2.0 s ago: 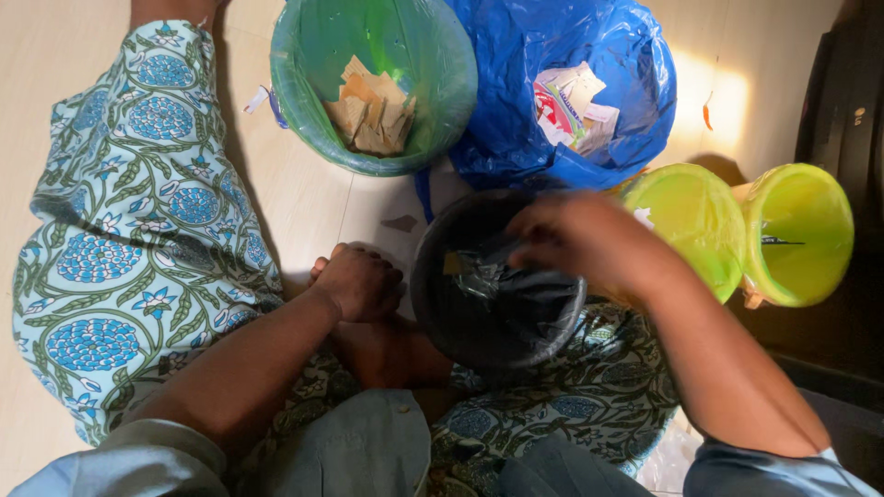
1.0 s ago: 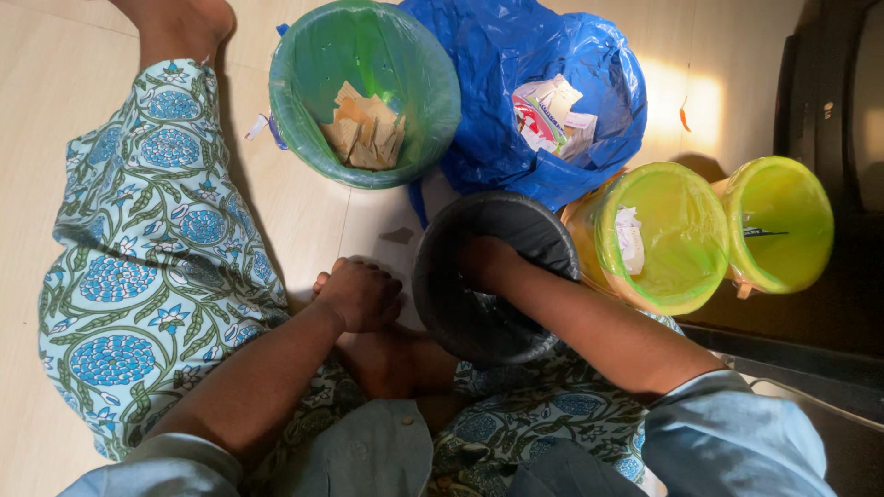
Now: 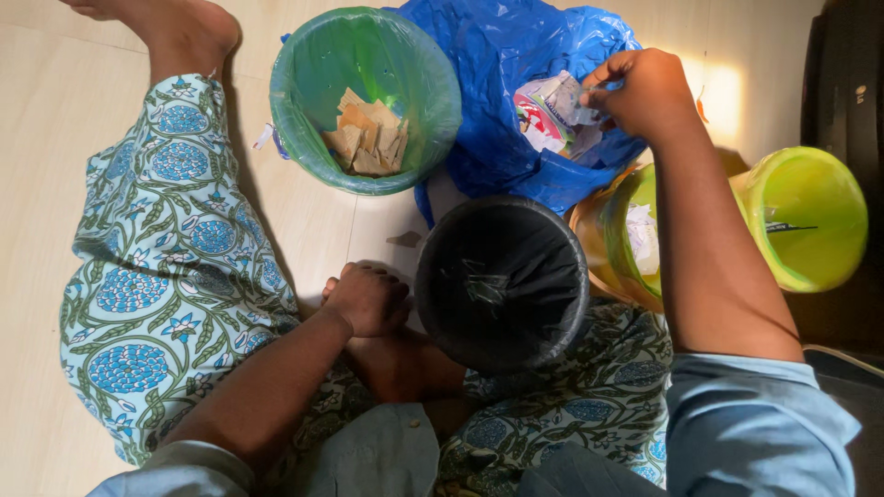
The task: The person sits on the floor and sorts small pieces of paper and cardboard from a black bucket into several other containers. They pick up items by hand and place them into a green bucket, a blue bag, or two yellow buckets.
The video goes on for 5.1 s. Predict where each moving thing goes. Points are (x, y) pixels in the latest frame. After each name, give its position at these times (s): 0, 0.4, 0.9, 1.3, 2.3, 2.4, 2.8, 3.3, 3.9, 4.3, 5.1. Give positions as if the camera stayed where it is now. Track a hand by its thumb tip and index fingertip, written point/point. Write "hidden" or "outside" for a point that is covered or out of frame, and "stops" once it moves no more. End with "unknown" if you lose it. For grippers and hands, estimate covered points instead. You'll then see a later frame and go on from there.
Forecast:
clear plastic scrap with cardboard bit: (566, 99) (542, 107) (542, 107) (542, 107) hidden hidden hidden hidden hidden hidden hidden
bunch of torn brown cardboard pieces: (369, 142) (369, 142) (369, 142) (360, 151) (557, 105) stops
bunch of printed white paper scraps: (642, 237) (642, 237) (642, 237) (642, 237) (642, 237) (642, 237) (642, 237) (642, 247) (745, 125) (572, 116) (538, 109)
right hand: (585, 102)/(588, 93) (569, 70)/(570, 65) (386, 126)/(393, 102) (357, 145)/(350, 142) (625, 55)/(614, 31) (638, 57)/(638, 45) (663, 218)/(665, 196) (649, 256)/(641, 245) (788, 108)/(779, 105) (688, 62)/(686, 41) (784, 243)/(779, 213)

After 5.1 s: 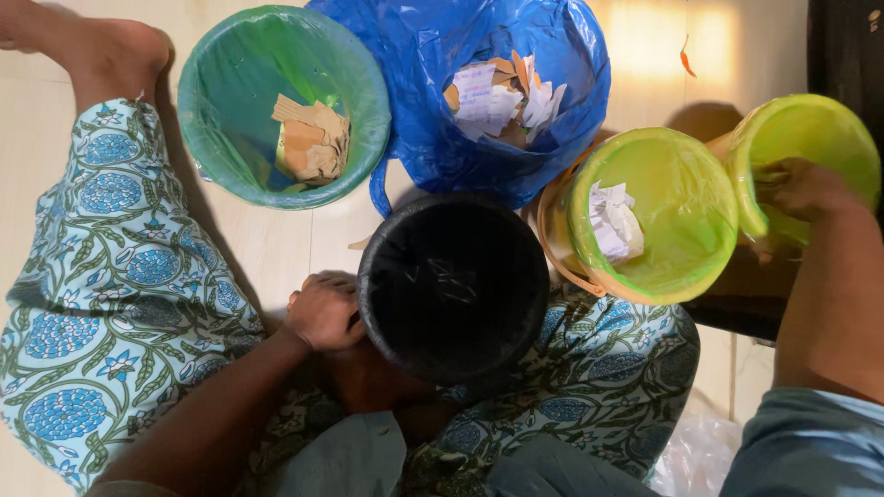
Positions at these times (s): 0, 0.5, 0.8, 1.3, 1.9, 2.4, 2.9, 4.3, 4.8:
crumpled wrapper with black strip: hidden hidden hidden outside (548, 67) (467, 108) (467, 108) hidden hidden
clear plastic scrap: (453, 284) (453, 284) (453, 284) (453, 284) (453, 284) (453, 284) (443, 282) (487, 110) hidden
left hand: (368, 322)/(370, 298) (360, 326)/(364, 305) (365, 321)/(367, 298) (367, 318)/(361, 305) stops
right hand: (770, 200)/(764, 168) (762, 198)/(761, 178) (780, 191)/(779, 175) (828, 118)/(819, 107) (562, 77)/(533, 40) (490, 218)/(472, 190) (449, 304)/(413, 264) (526, 79)/(521, 48) (376, 52)/(376, 38)

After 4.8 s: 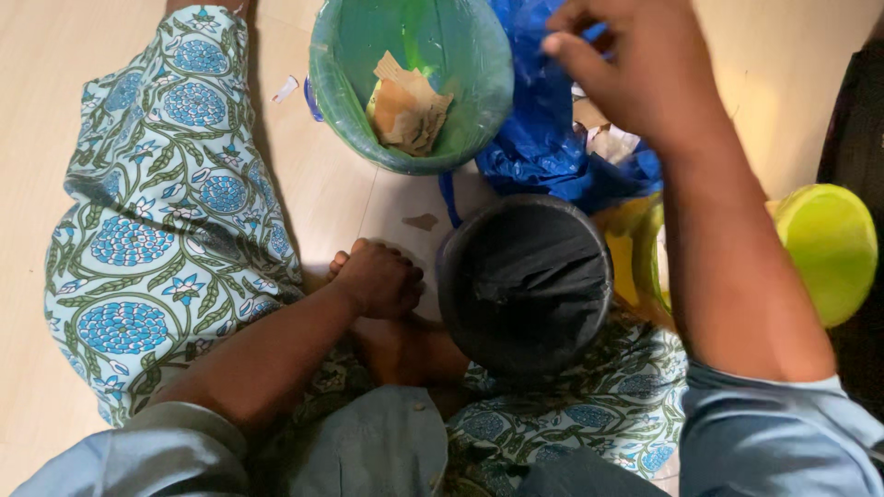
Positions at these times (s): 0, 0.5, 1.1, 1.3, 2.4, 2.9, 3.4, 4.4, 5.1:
bunch of large cardboard pieces: (409, 105) (387, 103) (412, 49) (428, 50) (675, 52) (601, 93) stops
printed white paper pieces: (662, 261) (662, 261) (662, 261) (662, 261) (662, 261) (662, 261) (667, 253) (776, 180) (597, 127)
right hand: (561, 53)/(563, 40) (408, 134)/(387, 70) (433, 55)/(431, 30) (442, 55)/(432, 14) (701, 43)/(725, 30) (775, 91)/(793, 57) (666, 267)/(669, 218) (818, 186)/(814, 172) (642, 153)/(638, 129)

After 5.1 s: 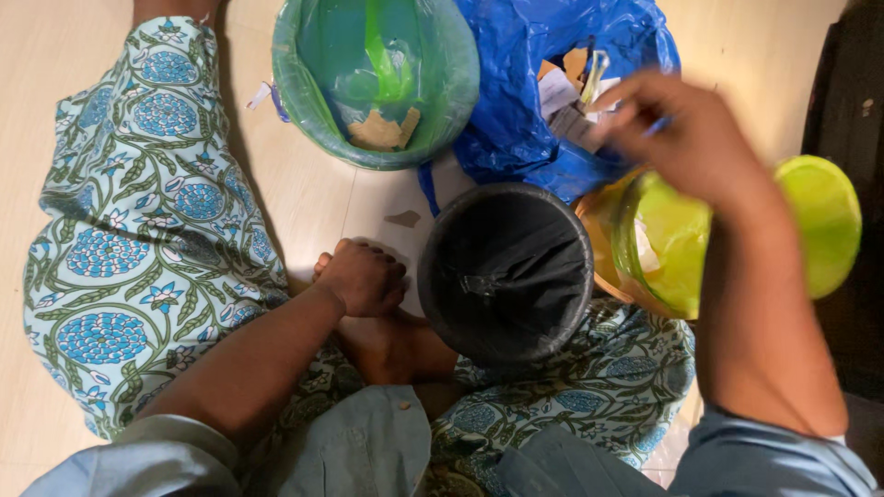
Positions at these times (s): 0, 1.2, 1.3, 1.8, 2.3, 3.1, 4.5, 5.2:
clear plastic strip: (478, 284) hidden hidden (487, 283) (622, 92) (592, 125) (592, 125) hidden
bunch of crumpled white paper: (645, 246) (645, 246) (645, 246) (645, 246) (645, 246) hidden (739, 207) (587, 95)
right hand: (607, 134)/(602, 109) (464, 290)/(453, 275) (464, 288)/(455, 280) (496, 278)/(480, 261) (640, 93)/(635, 76) (610, 268)/(608, 233) (760, 223)/(751, 209) (627, 89)/(623, 54)

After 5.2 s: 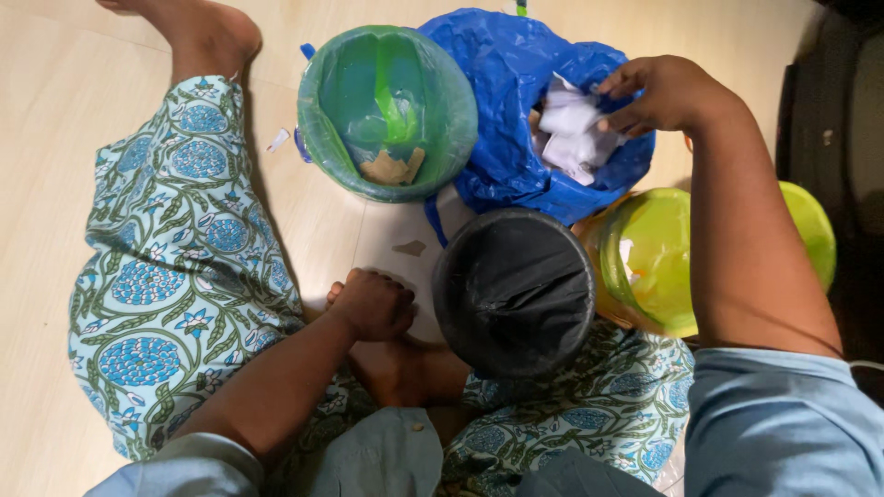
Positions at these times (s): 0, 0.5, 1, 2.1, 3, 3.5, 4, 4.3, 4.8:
small clear plastic scrap: hidden hidden hidden hidden (527, 274) (586, 103) hidden hidden hidden
small brown cardboard scraps: (392, 167) (392, 167) (392, 167) (392, 167) (392, 167) (392, 167) (392, 167) (371, 171) (386, 119)
right hand: (608, 124)/(603, 93) (533, 271)/(525, 246) (491, 325)/(458, 265) (479, 298)/(474, 281) (550, 278)/(542, 264) (613, 129)/(593, 99) (373, 169)/(376, 145) (374, 169)/(362, 169) (377, 117)/(377, 114)

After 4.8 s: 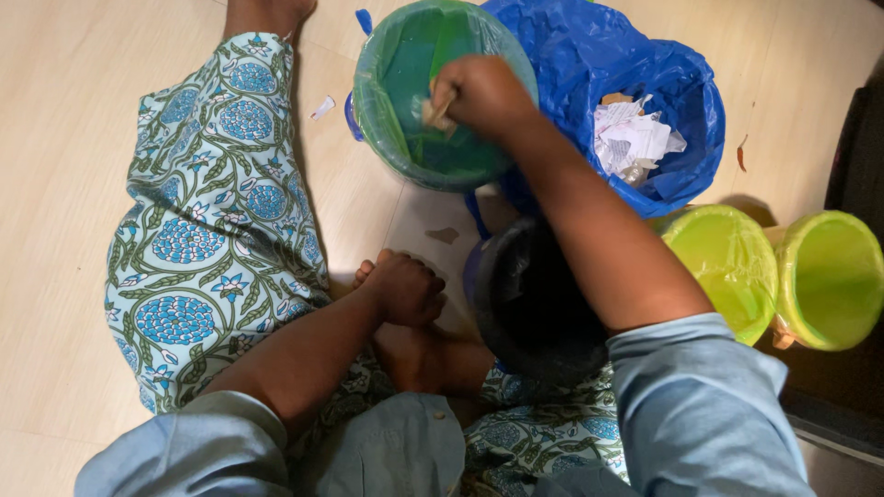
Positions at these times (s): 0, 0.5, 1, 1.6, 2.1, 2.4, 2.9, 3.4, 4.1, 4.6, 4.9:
small brown cardboard scraps: (441, 108) (645, 117) (615, 152) stops
handful of white paper scraps: (671, 275) (671, 275) (671, 275) (648, 270) hidden hidden hidden hidden (711, 285) (762, 213) (697, 106)
right hand: (437, 106)/(438, 102) (681, 132)/(687, 90) (667, 298)/(684, 255) (648, 321)/(638, 255) (618, 295)/(623, 276) (616, 303)/(619, 295) (608, 309)/(610, 299) (611, 307)/(610, 283) (715, 285)/(717, 258) (757, 223)/(770, 206) (687, 121)/(733, 101)

